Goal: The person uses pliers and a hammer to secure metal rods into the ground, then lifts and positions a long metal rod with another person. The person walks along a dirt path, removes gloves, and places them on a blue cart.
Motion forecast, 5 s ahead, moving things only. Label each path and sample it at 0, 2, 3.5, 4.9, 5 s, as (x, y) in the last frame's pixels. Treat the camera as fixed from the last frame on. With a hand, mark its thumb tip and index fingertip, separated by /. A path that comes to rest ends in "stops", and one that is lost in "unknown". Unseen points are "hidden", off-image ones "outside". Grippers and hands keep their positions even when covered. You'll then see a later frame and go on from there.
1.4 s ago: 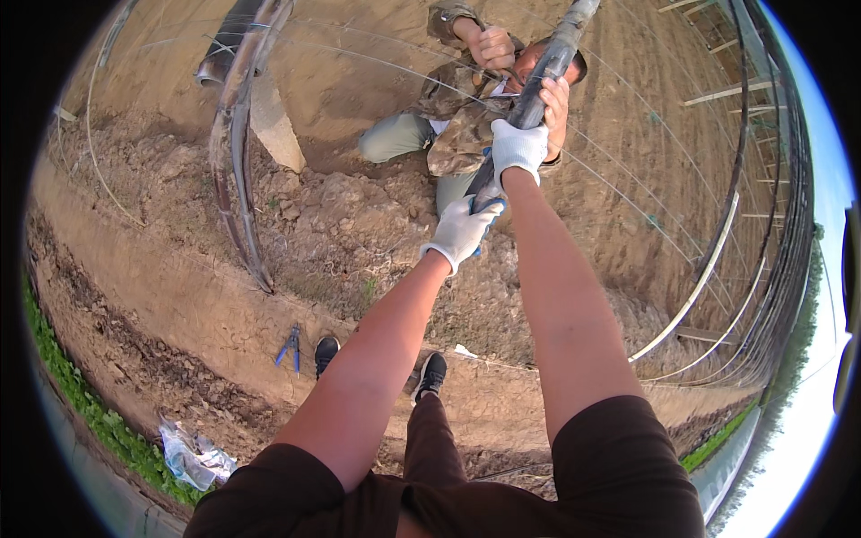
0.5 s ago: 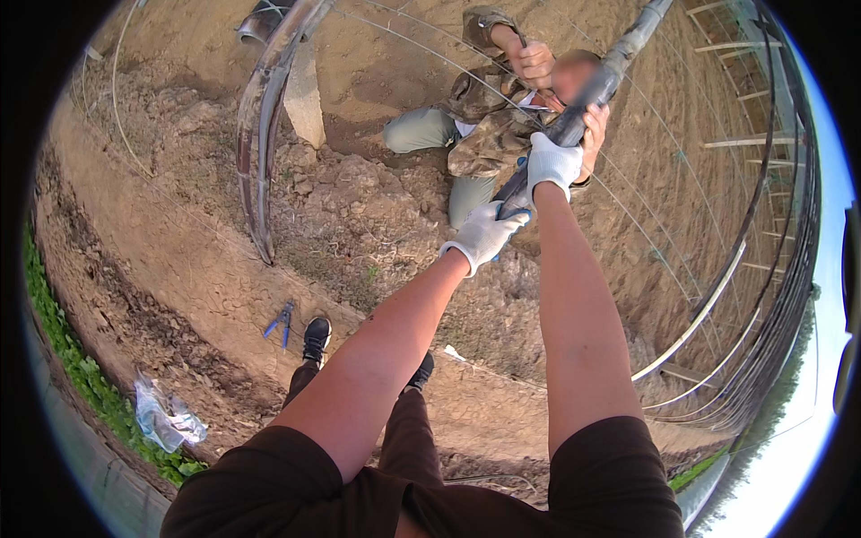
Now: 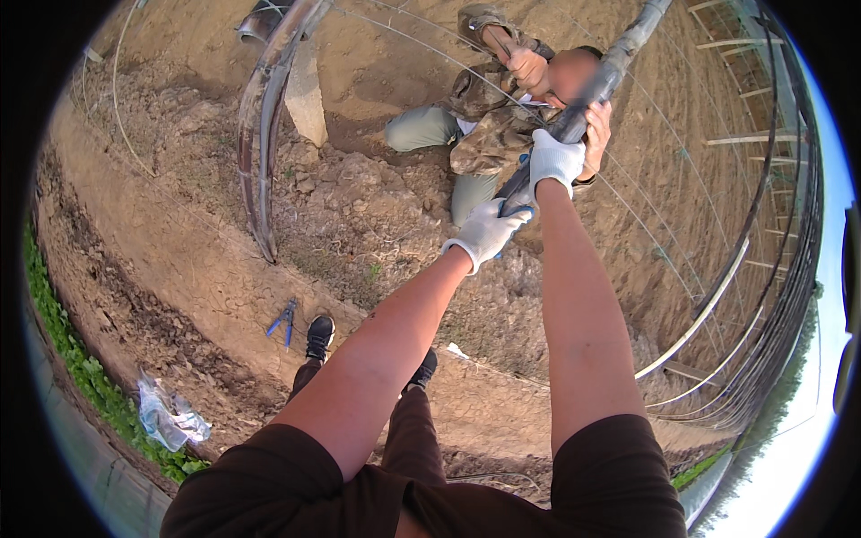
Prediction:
left hand: (529, 214)/(518, 222) (273, 475)/(280, 481) (364, 377)/(365, 375) (366, 396)/(370, 388) (366, 397)/(370, 389)
right hand: (539, 133)/(554, 138) (580, 133)/(580, 128) (462, 282)/(462, 285) (379, 385)/(375, 391) (382, 384)/(378, 390)

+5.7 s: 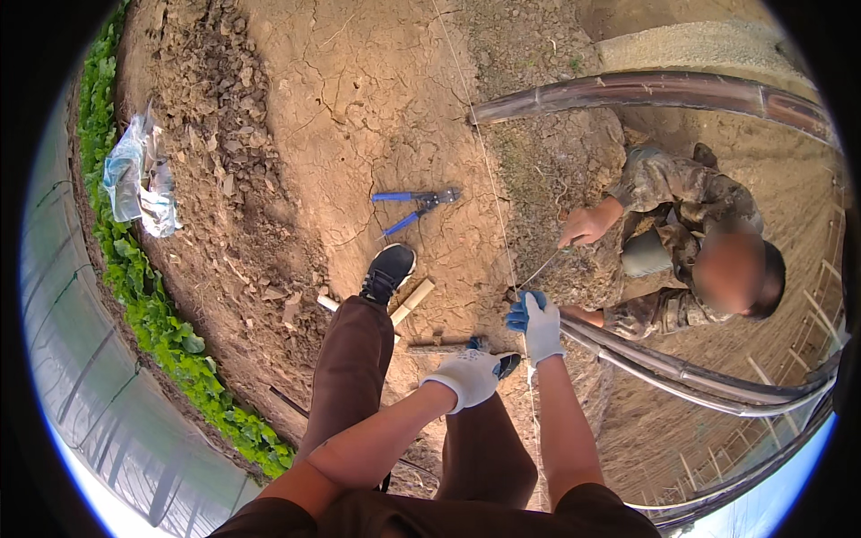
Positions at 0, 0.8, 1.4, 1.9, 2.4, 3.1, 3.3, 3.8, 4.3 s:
small hammer: (451, 346) (451, 346) (451, 346) (451, 346) (451, 346) (451, 346) (451, 346) (447, 352) (435, 375)
left hand: (494, 373)/(492, 374) (515, 379)/(514, 381) (510, 406)/(506, 405) (502, 350)/(498, 348) (493, 371)/(488, 370) (442, 453)/(442, 450) (421, 456)/(421, 451) (413, 459)/(412, 456) (422, 424)/(423, 415)
right hand: (527, 294)/(521, 296) (541, 91)/(557, 120) (554, 121)/(564, 113) (527, 242)/(530, 236) (488, 386)/(488, 368) (461, 401)/(465, 408) (441, 390)/(442, 395) (452, 342)/(446, 349) (442, 409)/(443, 405)

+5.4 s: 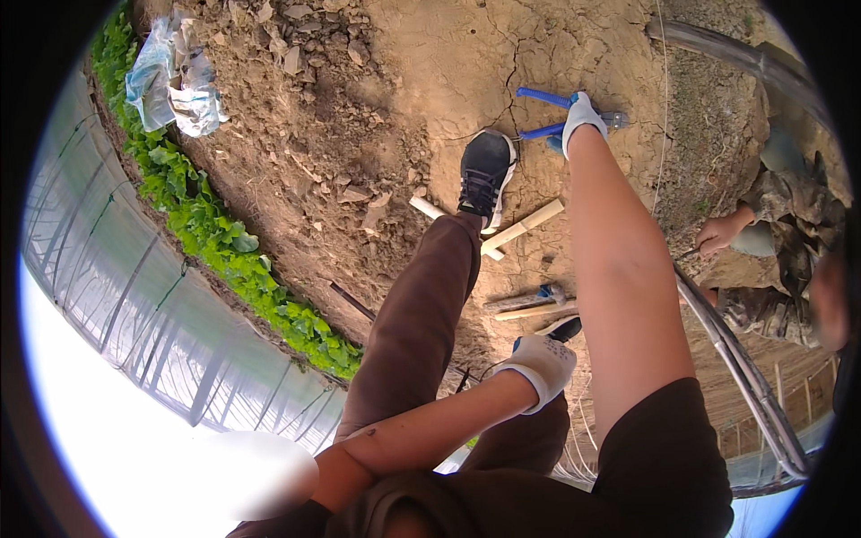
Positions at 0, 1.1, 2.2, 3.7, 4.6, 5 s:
blue-handled cutting pliers: (572, 117) (627, 453) hidden hidden hidden hidden
left hand: (547, 373)/(551, 366) (538, 452)/(552, 429) unknown
right hand: (574, 90)/(579, 119) (652, 415)/(640, 378) unknown

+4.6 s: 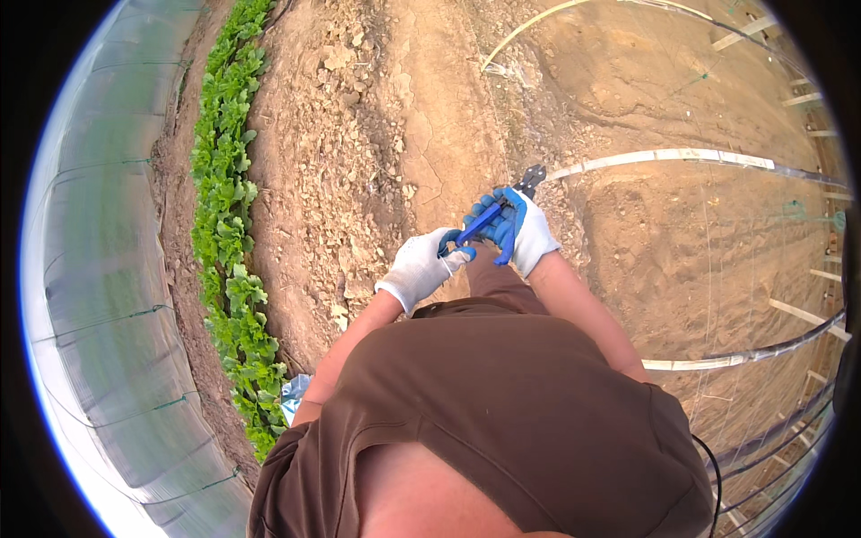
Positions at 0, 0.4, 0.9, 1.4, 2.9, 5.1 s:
blue-handled cutting pliers: (502, 215) (455, 65) outside outside outside hidden
left hand: (468, 257)/(458, 240) (439, 89)/(427, 85) outside outside outside outside
right hand: (510, 186)/(496, 194) (451, 43)/(442, 51) outside outside outside unknown

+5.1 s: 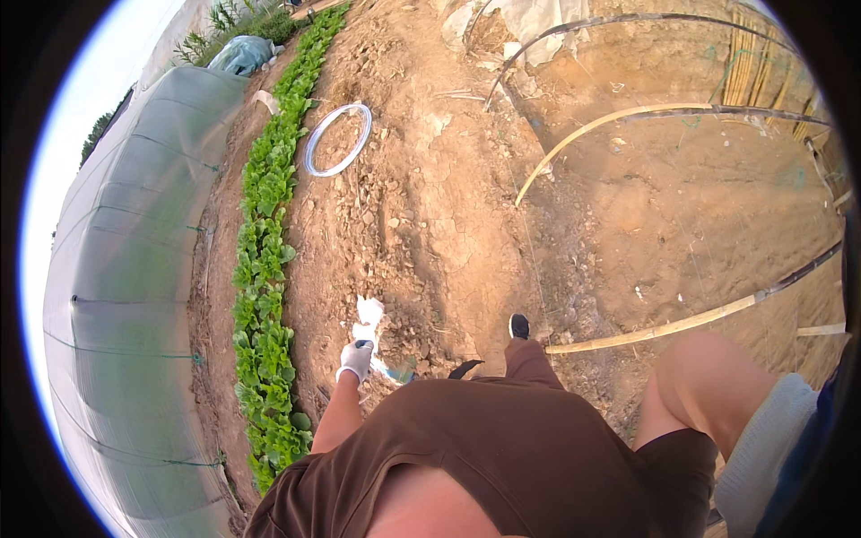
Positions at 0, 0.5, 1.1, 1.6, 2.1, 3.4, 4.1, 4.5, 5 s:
blue-handled cutting pliers: hidden hidden outside (463, 61) (454, 59) (471, 7) outside outside hidden
left hand: (371, 342)/(373, 346) (406, 312)/(405, 319) (356, 178)/(361, 181) (340, 96)/(344, 95) (347, 84)/(350, 83) (380, 27)/(382, 27) outside outside outside

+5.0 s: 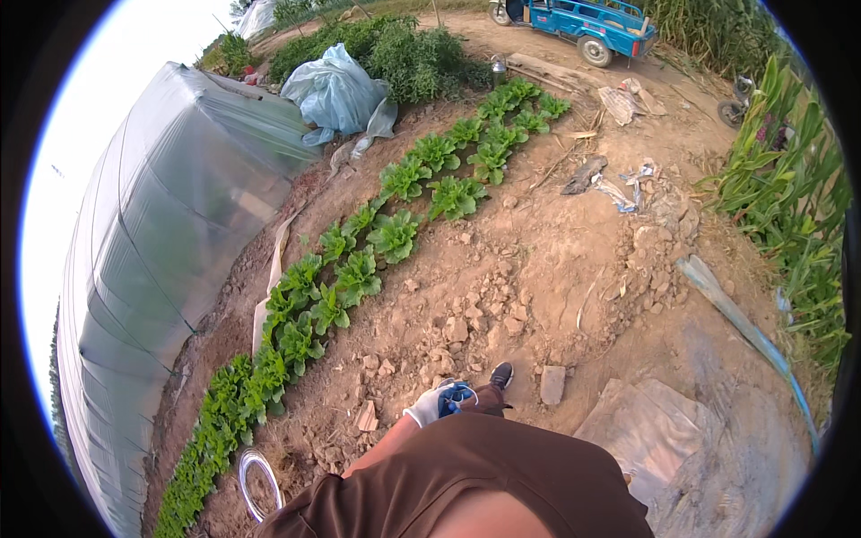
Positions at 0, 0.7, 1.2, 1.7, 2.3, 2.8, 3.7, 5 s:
blue-handled cutting pliers: hidden hidden (687, 255) (689, 188) (684, 135) (685, 109) (685, 79) (617, 38)
left hand: (455, 395)/(464, 393) (382, 195)/(383, 210) (472, 236)/(473, 242) (580, 149)/(575, 154) (563, 119)/(561, 122) (596, 99)/(594, 101) (626, 84)/(625, 86) (676, 86)/(677, 91)
right hand: (580, 458)/(586, 458) (623, 365)/(625, 371) (679, 258)/(685, 267) (673, 230)/(678, 243) (684, 137)/(685, 140) (685, 141)/(687, 147) (682, 77)/(688, 85) (624, 41)/(618, 37)

